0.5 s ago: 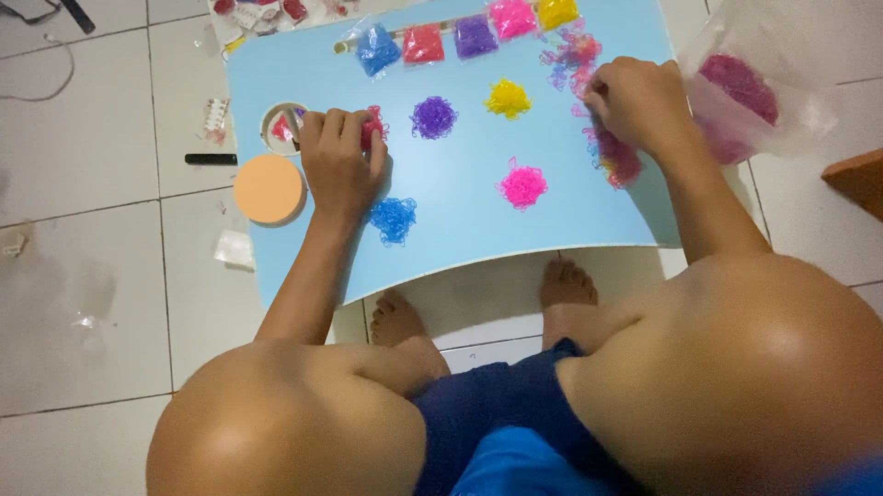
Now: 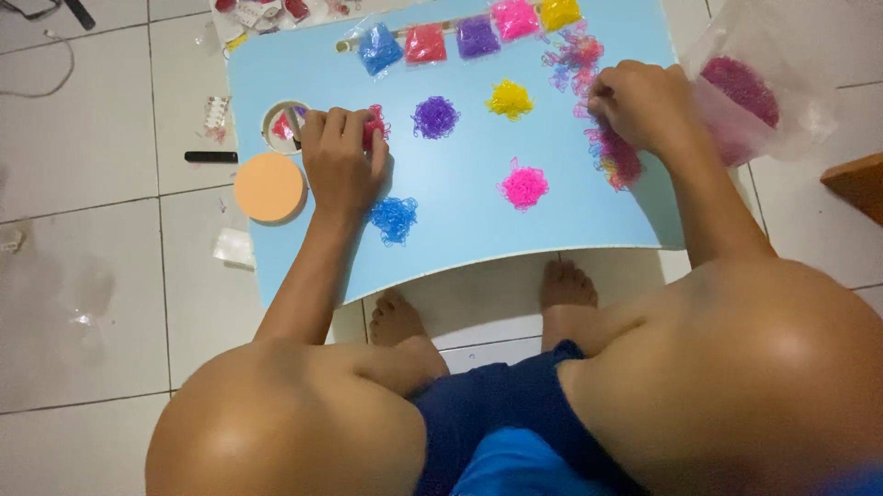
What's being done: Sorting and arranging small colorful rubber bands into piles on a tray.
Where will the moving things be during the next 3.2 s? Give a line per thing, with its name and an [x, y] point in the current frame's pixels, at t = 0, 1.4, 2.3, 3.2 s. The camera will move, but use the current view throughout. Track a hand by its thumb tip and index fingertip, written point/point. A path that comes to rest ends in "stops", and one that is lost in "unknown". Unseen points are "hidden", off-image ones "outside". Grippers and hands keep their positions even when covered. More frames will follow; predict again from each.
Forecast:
right hand: [597, 99]/[601, 106] [593, 112]/[599, 105] [549, 85]/[546, 77] [590, 107]/[590, 105]

